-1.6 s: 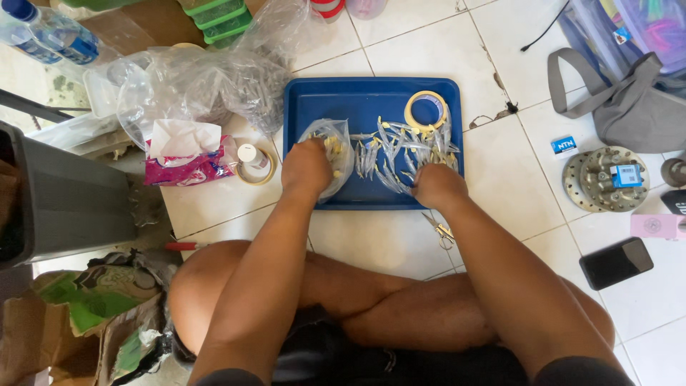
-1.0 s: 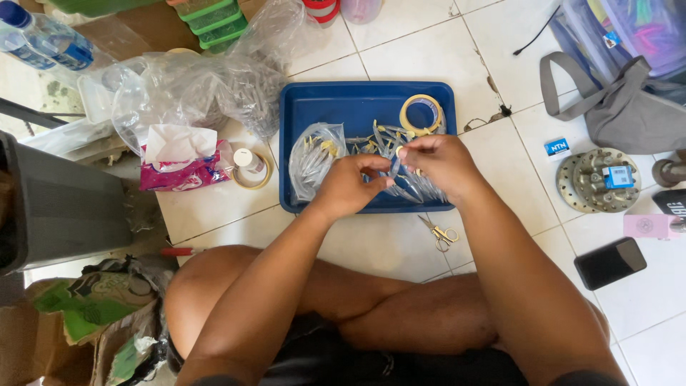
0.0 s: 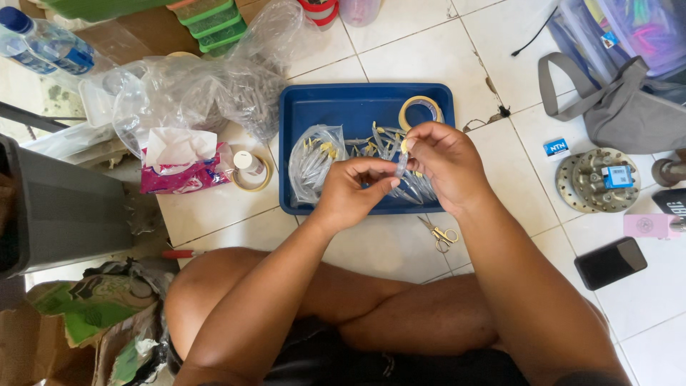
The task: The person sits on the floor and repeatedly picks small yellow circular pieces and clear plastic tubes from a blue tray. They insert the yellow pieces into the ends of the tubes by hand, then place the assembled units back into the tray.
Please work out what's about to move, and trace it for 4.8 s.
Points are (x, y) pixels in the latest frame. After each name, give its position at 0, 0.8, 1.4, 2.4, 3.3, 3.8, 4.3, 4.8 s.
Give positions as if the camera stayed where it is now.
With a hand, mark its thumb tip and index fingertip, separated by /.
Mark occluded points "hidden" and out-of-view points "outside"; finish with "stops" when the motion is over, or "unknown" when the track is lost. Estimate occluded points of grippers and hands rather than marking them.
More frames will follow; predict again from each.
clear plastic piece with yellow tip: (402, 162) (396, 157) (384, 148) hidden hidden hidden hidden hidden
clear plastic piece with yellow tip: hidden hidden hidden hidden (383, 146) (399, 159) (402, 163) (398, 166)
left hand: (398, 182)/(397, 166) (394, 176)/(393, 162) (386, 167)/(383, 152) (332, 157)/(325, 151) (384, 167)/(383, 145) (396, 177)/(394, 159) stops
right hand: (408, 145)/(406, 139) (408, 142)/(402, 144) (415, 136)/(406, 138) (408, 194)/(408, 194) (388, 155)/(388, 145) (409, 135)/(409, 135) (407, 141)/(405, 139) (399, 146)/(398, 145)

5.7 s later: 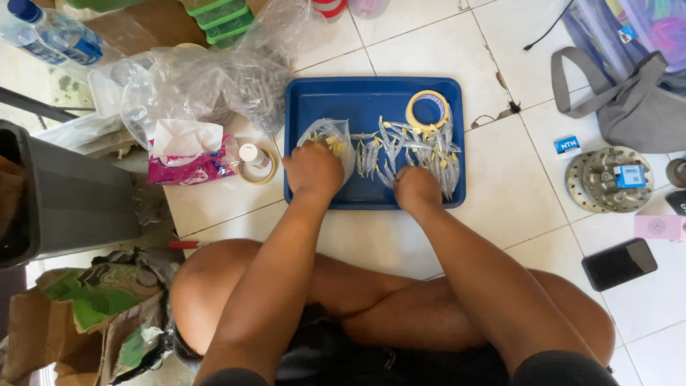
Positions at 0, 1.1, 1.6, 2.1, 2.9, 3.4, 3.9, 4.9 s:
clear plastic piece with yellow tip: hidden (379, 134) (398, 158) (399, 161) (400, 170) (397, 161) hidden hidden
left hand: (329, 155)/(322, 155) (379, 142)/(380, 130) (396, 165)/(401, 154) (396, 167)/(399, 158) (400, 177)/(401, 166) (398, 169)/(399, 156) (322, 153)/(319, 156) (381, 147)/(377, 137)
right hand: (394, 183)/(397, 181) (382, 155)/(382, 151) (407, 139)/(407, 137) (406, 145)/(404, 142) (401, 155)/(398, 158) (405, 137)/(399, 143) (388, 192)/(393, 182) (378, 160)/(380, 148)

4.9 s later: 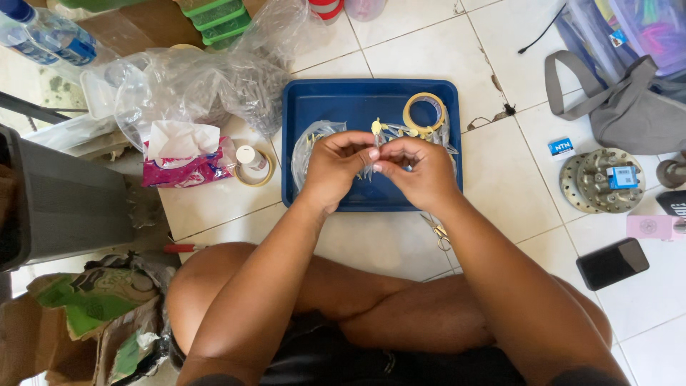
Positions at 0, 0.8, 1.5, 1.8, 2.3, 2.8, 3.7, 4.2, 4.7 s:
clear plastic piece with yellow tip: (376, 143) (393, 154) (395, 164) (389, 151) hidden hidden hidden hidden hidden
clear plastic piece with yellow tip: hidden hidden hidden hidden hidden (390, 171) (396, 153) stops
left hand: (380, 150)/(375, 139) (394, 165)/(392, 151) (400, 172)/(396, 158) (388, 161)/(387, 148) (327, 156)/(323, 151) (365, 154)/(367, 147) (403, 166)/(393, 153) stops
right hand: (376, 163)/(379, 151) (400, 140)/(398, 141) (394, 154)/(392, 152) (426, 121)/(409, 123) (410, 181)/(408, 174) (390, 165)/(388, 157) (402, 142)/(406, 138) (403, 139)/(403, 139) (399, 147)/(399, 148)

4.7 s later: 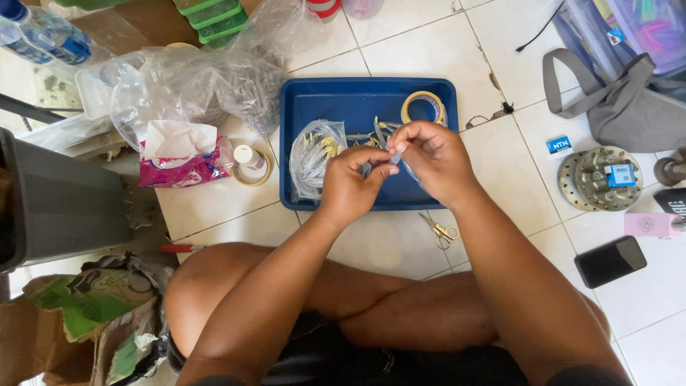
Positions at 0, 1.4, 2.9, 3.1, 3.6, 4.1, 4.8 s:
clear plastic piece with yellow tip: (396, 158) (369, 135) hidden hidden hidden hidden hidden
clear plastic piece with yellow tip: hidden hidden (359, 130) (376, 139) (388, 152) (390, 154) (389, 157)
left hand: (397, 166)/(391, 156) (370, 148)/(363, 140) (368, 138)/(359, 128) (380, 149)/(374, 137) (392, 160)/(387, 146) (393, 162)/(390, 150) (390, 162)/(391, 152)
right hand: (397, 146)/(397, 146) (426, 123)/(414, 119) (378, 149)/(372, 146) (389, 142)/(388, 130) (397, 140)/(395, 138) (400, 137)/(396, 141) (395, 145)/(390, 145)

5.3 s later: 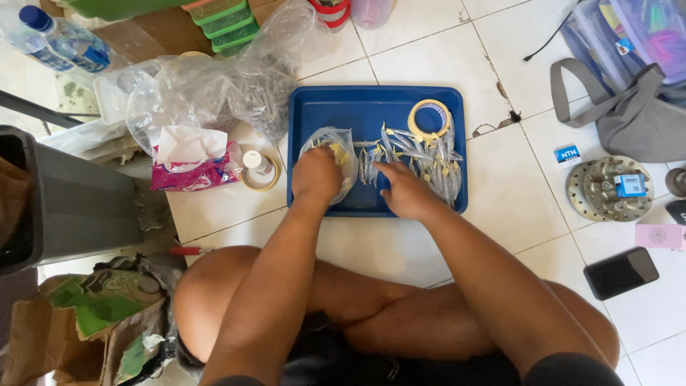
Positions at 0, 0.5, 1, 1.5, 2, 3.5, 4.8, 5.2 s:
clear plastic piece with yellow tip: hidden hidden (371, 134) (385, 142) (389, 147) hidden hidden hidden
left hand: (333, 165)/(331, 161) (354, 145)/(352, 137) (377, 144)/(369, 132) (382, 147)/(382, 136) (385, 151)/(390, 142) (342, 156)/(340, 142) (393, 153)/(390, 137) (392, 156)/(396, 143)
right hand: (383, 193)/(374, 165) (381, 182)/(382, 167) (375, 153)/(385, 157) (395, 134)/(395, 129) (396, 134)/(395, 131) (385, 193)/(386, 188) (400, 130)/(398, 129) (398, 136)/(398, 135)

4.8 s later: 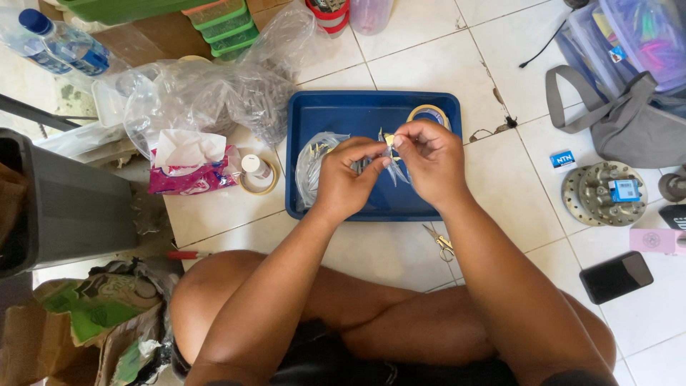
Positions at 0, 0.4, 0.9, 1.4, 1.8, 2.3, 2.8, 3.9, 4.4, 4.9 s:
clear plastic piece with yellow tip: hidden hidden hidden hidden hidden (379, 145) (380, 144) (389, 152) (389, 162) (391, 154)
left hand: (390, 158)/(388, 142) (390, 161)/(394, 148) (389, 164)/(393, 152) (333, 168)/(331, 165) (348, 157)/(343, 149) (376, 150)/(376, 137) (387, 154)/(381, 140) (391, 161)/(389, 148) (394, 168)/(393, 155) (392, 162)/(391, 149)
right hand: (397, 136)/(396, 134) (396, 141)/(395, 140) (391, 146)/(391, 145) (392, 187)/(387, 166) (394, 189)/(397, 187) (381, 158)/(378, 148) (393, 138)/(390, 132) (395, 138)/(393, 137) (392, 156)/(390, 153) (395, 139)/(394, 138)

